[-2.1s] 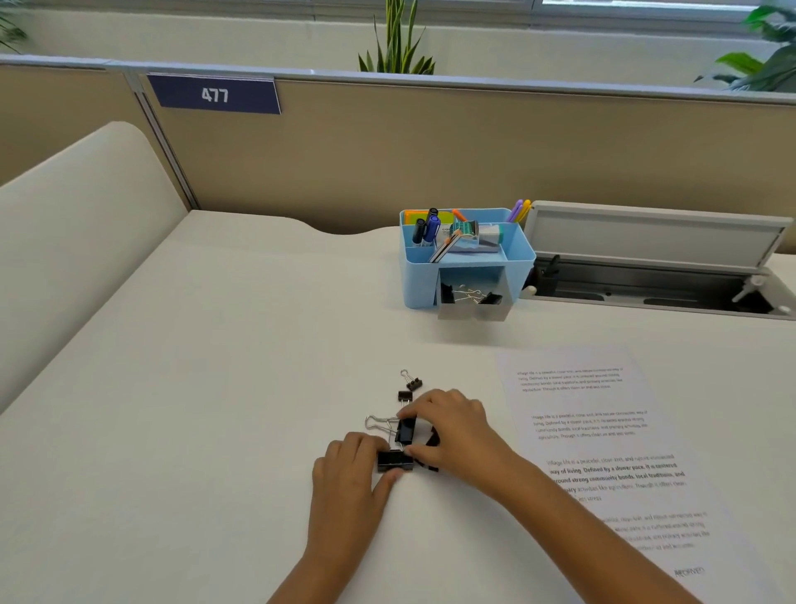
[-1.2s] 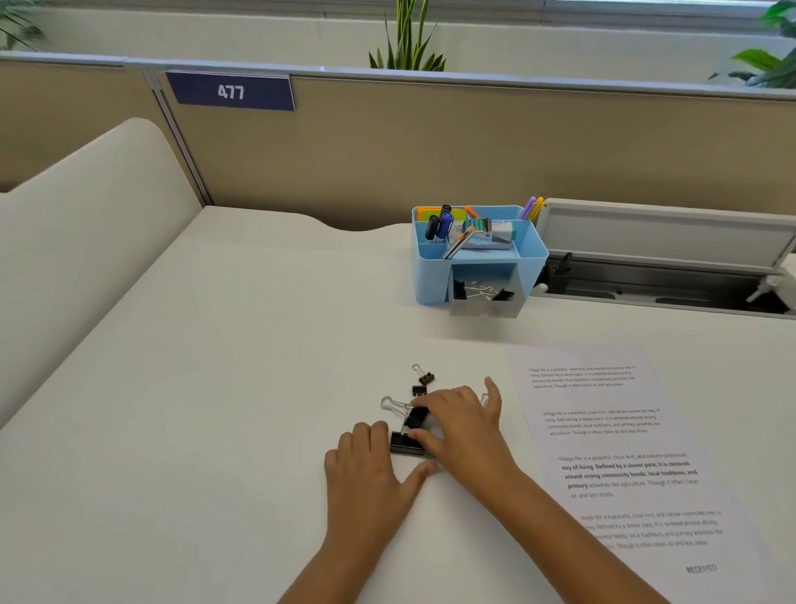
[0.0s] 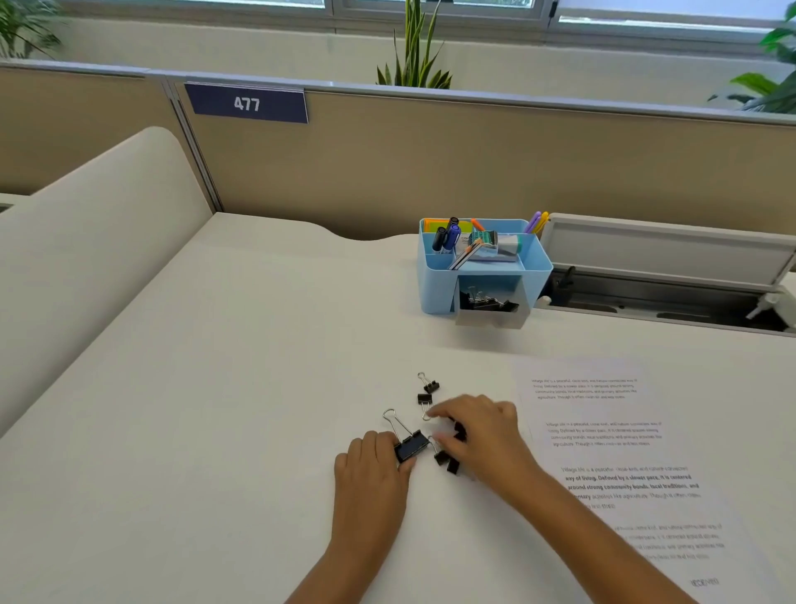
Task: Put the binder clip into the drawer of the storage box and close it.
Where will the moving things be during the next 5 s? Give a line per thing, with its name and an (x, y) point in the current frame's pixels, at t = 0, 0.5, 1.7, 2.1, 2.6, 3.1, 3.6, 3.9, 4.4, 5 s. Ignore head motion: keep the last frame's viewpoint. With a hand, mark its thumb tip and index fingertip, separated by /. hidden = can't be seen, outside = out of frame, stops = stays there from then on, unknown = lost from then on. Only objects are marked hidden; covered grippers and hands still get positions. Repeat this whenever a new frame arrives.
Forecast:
upper gray plastic drawer: (493, 305) (493, 305) (488, 294) (481, 284) stops
lower gray plastic drawer: hidden hidden hidden (472, 302) (472, 302) (477, 303) (478, 304) (478, 315) (482, 332) (484, 334)
small black binder clip: (483, 418) (483, 418) (483, 418) (483, 418) (483, 418) (483, 418) (483, 418) (483, 418) (483, 418) (492, 434)
left hand: (407, 456)/(394, 453) (407, 458)/(403, 436) (404, 457)/(403, 447) (405, 457)/(403, 450) (405, 458)/(403, 452) (405, 457)/(403, 453) (404, 458)/(403, 458) (403, 456)/(403, 459) (400, 456)/(400, 462) (440, 494)/(434, 451)
right hand: (431, 422)/(422, 405) (424, 442)/(419, 423) (474, 309)/(476, 304) (480, 285)/(481, 267) (493, 306)/(506, 266) (481, 321)/(485, 289) (484, 320)/(481, 292) (489, 333)/(483, 309) (485, 355)/(487, 330) (502, 449)/(486, 428)

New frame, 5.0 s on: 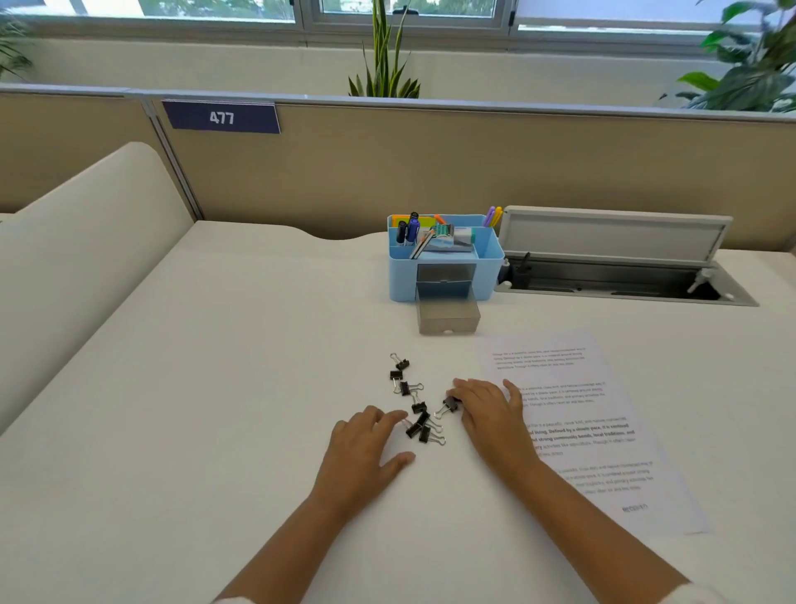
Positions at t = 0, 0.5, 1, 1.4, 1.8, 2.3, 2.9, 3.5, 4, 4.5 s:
small black binder clip: (414, 430) (405, 438) (403, 441) (409, 441) (433, 322) (447, 314) stops
small black binder clip: (450, 405) (450, 405) (450, 405) (450, 405) (450, 405) (450, 405) (450, 405) (450, 405) (451, 410) (469, 304)
small black binder clip: (455, 400) (456, 397) (456, 397) (455, 398) (455, 398) (453, 399) (459, 355) (464, 314) (464, 314) hidden
left hand: (410, 453)/(404, 418) (405, 439)/(398, 435) (399, 442)/(397, 442) (398, 442)/(401, 444) (430, 321)/(425, 324) (419, 311)/(418, 301) (379, 367)/(393, 357) (376, 372)/(376, 371) (381, 383)/(377, 380) (385, 382)/(381, 381)
right hand: (466, 414)/(451, 396) (465, 424)/(452, 403) (461, 424)/(450, 402) (462, 423)/(452, 399) (459, 428)/(447, 403) (458, 420)/(446, 404) (484, 356)/(453, 340) (463, 350)/(448, 340) (457, 410)/(447, 398) (469, 302)/(478, 278)

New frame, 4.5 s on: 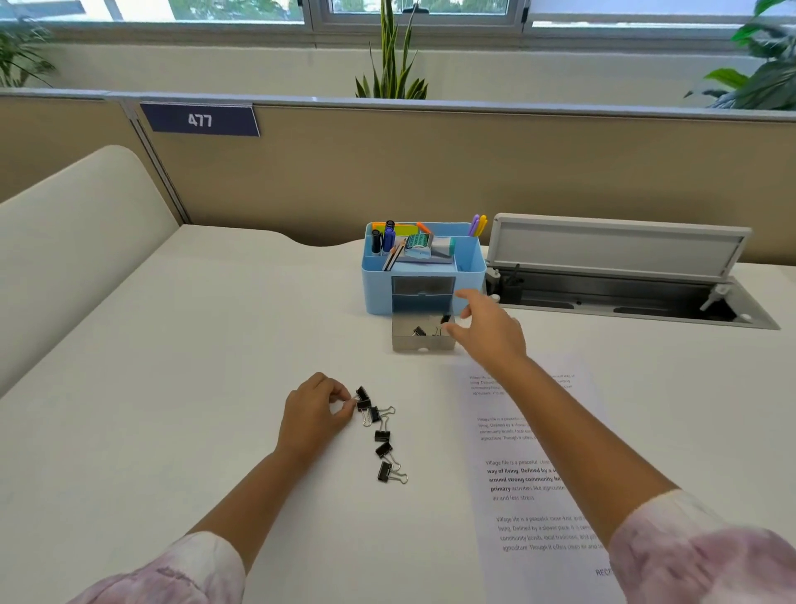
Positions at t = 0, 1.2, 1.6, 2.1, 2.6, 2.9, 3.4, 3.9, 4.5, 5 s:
small black binder clip: (362, 394) (416, 313) (411, 323) stops
small black binder clip: (363, 405) (363, 405) (363, 405) (362, 406) (364, 410) (362, 411) (370, 363) (401, 334) stops
small black binder clip: (374, 415) (374, 415) (374, 415) (374, 415) (382, 411) (397, 379) (424, 325) stops
small black binder clip: (383, 450) (383, 450) (383, 450) (383, 450) (383, 450) (383, 450) (383, 450) (383, 450) (383, 452) (416, 441)
left hand: (350, 403)/(345, 402) (404, 308)/(396, 308) (382, 362)/(396, 354) (358, 410)/(374, 401) (365, 415)/(370, 398) (365, 414)/(368, 405) (378, 370)/(372, 360) (404, 313)/(390, 296) (372, 425)/(397, 419) (371, 426)/(365, 425)
right hand: (442, 320)/(455, 293) (429, 423)/(422, 418) (430, 422)/(421, 416) (415, 416)/(410, 400) (389, 409)/(396, 406) (409, 377)/(411, 377) (445, 321)/(453, 309) (453, 385)/(455, 362) (387, 452)/(371, 442) (410, 440)/(411, 430)

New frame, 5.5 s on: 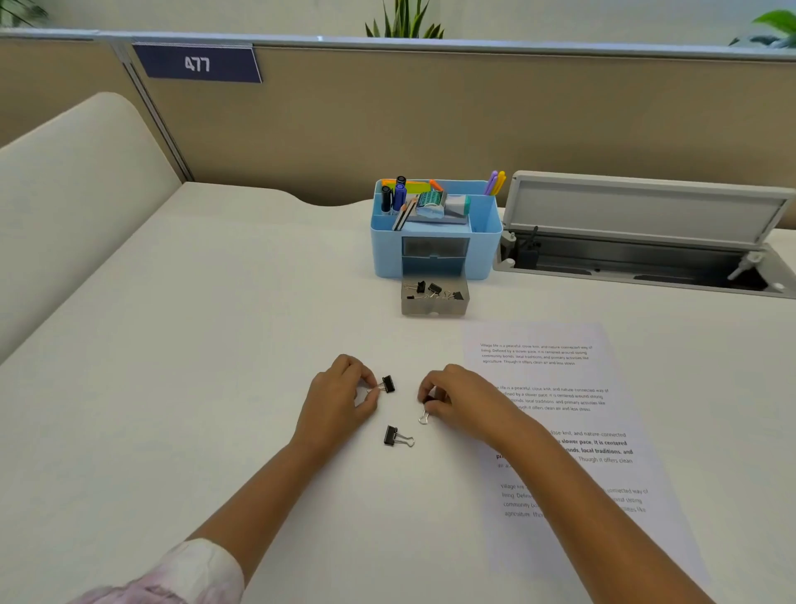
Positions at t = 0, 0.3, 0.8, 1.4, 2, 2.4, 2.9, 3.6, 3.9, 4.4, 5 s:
lower gray plastic drawer: (434, 296) (434, 296) (434, 296) (434, 296) (434, 296) (434, 296) (434, 296) (434, 296) (434, 296) (434, 296) (432, 266)
small black binder clip: (432, 395) (431, 404) (441, 316) hidden hidden hidden hidden hidden hidden hidden hidden
small black binder clip: (391, 436) (391, 436) (391, 436) (391, 436) (391, 436) (391, 436) (401, 442) (396, 350) (413, 272) (412, 284) hidden
left hand: (375, 389)/(370, 388) (373, 389)/(370, 386) (372, 386)/(370, 385) (366, 378)/(369, 374) (418, 277)/(412, 263) (397, 464)/(404, 419) (398, 430)/(402, 417) (411, 349)/(405, 343) (428, 267)/(417, 256) (446, 338)/(443, 333) (427, 295)/(422, 264)
right hand: (426, 401)/(420, 398) (420, 391)/(419, 384) (428, 321)/(434, 307) (460, 366)/(461, 360) (465, 364)/(463, 357) stops

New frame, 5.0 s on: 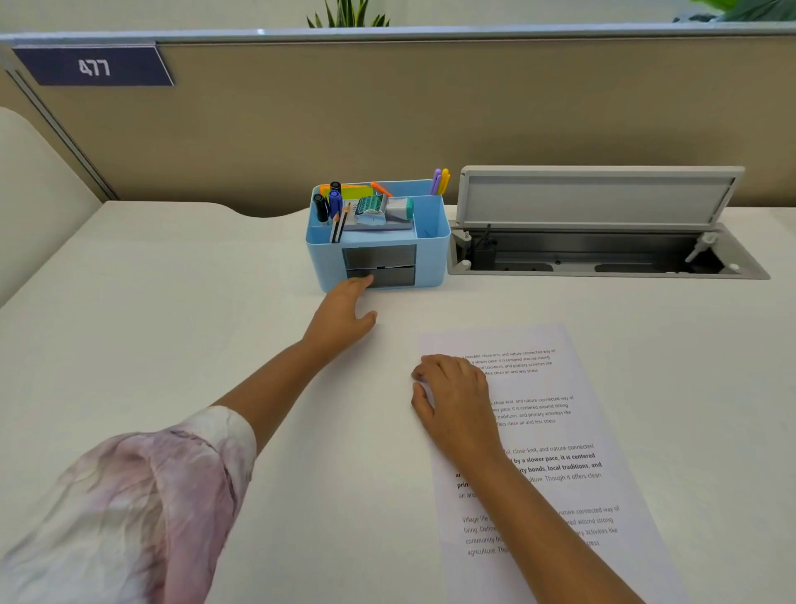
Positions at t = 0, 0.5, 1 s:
left hand: (377, 309)/(369, 275) (295, 231)/(293, 243) (314, 221)/(320, 225)

